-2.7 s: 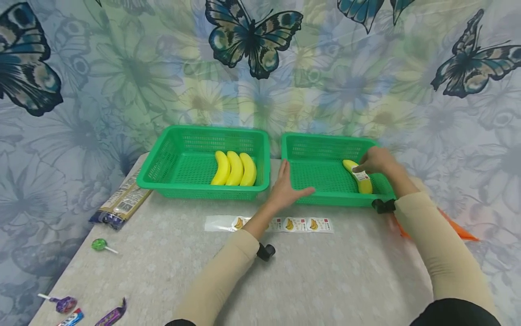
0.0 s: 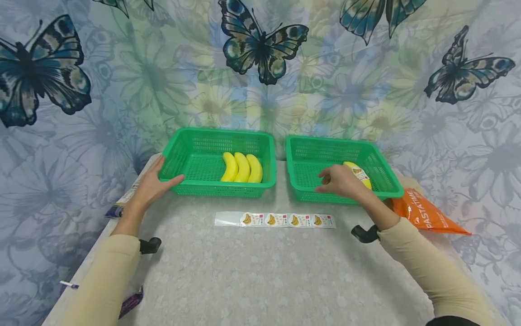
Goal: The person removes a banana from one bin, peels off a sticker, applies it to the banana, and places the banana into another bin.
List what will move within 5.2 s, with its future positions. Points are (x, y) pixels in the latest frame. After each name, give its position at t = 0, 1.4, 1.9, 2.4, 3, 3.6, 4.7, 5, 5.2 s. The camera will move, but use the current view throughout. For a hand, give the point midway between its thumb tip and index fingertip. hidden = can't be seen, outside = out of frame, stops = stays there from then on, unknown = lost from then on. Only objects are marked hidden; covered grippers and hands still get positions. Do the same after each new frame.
yellow banana: (231, 168) (231, 168) (231, 168) (231, 168) (231, 169) (226, 170) (229, 161) (236, 154) (241, 151)
right hand: (310, 185) (241, 155) (235, 147) (229, 147) (222, 162) (218, 170) (222, 158) (229, 150) (235, 148)

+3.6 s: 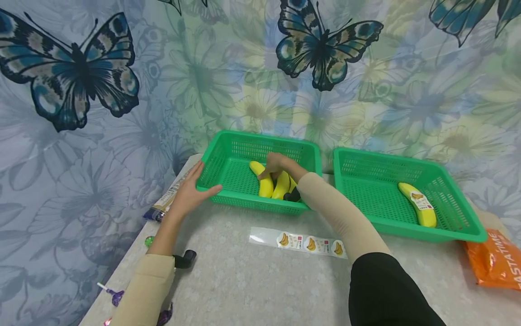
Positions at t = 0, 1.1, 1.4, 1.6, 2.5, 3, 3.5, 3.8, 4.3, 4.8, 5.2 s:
yellow banana: (265, 178) (269, 170) (279, 164) (285, 161) (320, 198) (336, 247) (338, 284) (339, 294) stops
right hand: (257, 178) (262, 166) (271, 160) (278, 157) (312, 192) (324, 234) (327, 269) (328, 278) stops

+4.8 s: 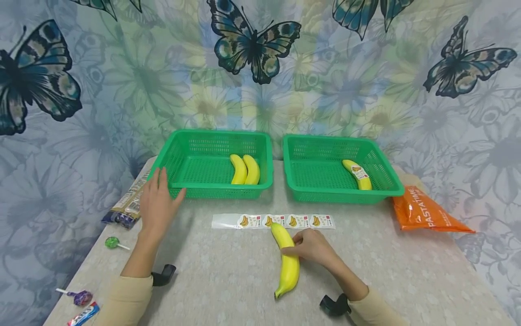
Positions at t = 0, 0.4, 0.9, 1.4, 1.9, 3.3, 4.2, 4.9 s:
left hand: (169, 178) (216, 206) (239, 223) (237, 229) stops
right hand: (280, 250) (279, 250) (279, 250) (279, 249) (281, 250) (252, 222) (237, 220) (240, 217)

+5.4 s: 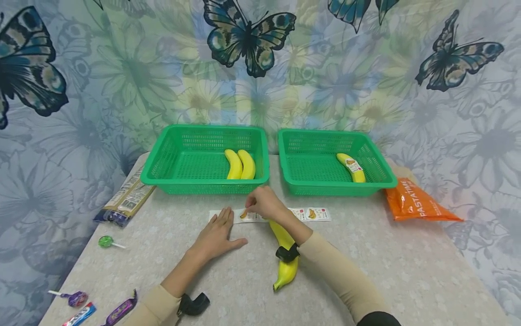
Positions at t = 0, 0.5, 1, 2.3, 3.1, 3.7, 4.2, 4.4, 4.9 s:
white sticker with banana picture: (248, 215) (253, 206) (257, 209) (275, 219) (280, 232) (282, 238) stops
left hand: (233, 225) (233, 225) (233, 222) (277, 237) (278, 242) (278, 243) (276, 241) (275, 239) (273, 229)
right hand: (240, 209) (246, 200) (251, 202) (271, 210) (278, 223) (280, 230) stops

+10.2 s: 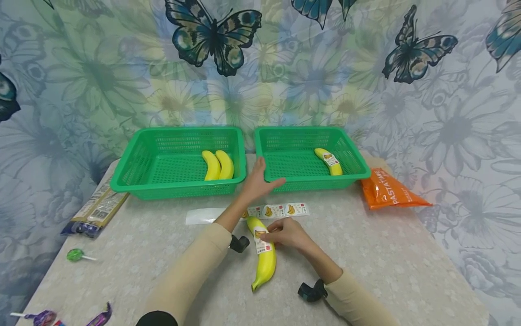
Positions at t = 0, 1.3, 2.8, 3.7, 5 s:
yellow banana: (265, 251) (268, 252) (305, 213) (322, 147) (317, 164)
white sticker with banana picture: (262, 241) (265, 241) (301, 204) (317, 138) (314, 161)
right hand: (257, 235) (258, 236) (295, 196) (311, 135) (310, 160)

